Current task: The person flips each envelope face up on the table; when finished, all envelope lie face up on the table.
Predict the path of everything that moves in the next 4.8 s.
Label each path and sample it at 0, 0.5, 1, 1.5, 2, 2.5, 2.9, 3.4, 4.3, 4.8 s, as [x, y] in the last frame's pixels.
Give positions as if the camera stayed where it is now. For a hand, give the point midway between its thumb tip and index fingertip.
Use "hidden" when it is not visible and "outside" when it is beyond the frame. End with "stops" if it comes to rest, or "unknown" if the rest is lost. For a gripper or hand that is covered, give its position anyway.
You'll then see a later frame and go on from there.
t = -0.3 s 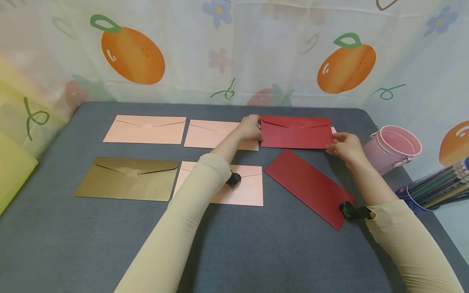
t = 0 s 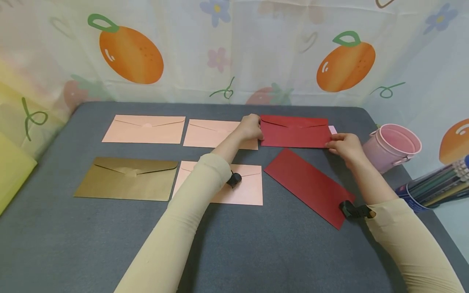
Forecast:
red envelope: [309, 186] [309, 186] [309, 186] [309, 186] [309, 186] [309, 186] [310, 185] [313, 182] [314, 178] [315, 172]
left hand: [258, 134] [259, 135] [259, 132] [260, 130] [275, 142] [278, 158] [274, 163] [273, 157] [277, 150] [276, 145]
right hand: [322, 139] [321, 140] [322, 141] [323, 137] [318, 146] [316, 174] [315, 182] [317, 173] [317, 165] [313, 169]

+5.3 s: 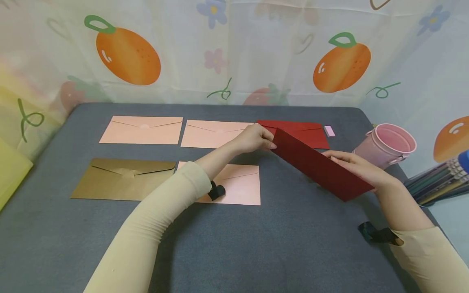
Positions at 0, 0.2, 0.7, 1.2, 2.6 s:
red envelope: [319, 165] [318, 165] [318, 166] [315, 171] [306, 181]
left hand: [271, 148] [266, 149] [264, 151] [262, 164] [265, 164]

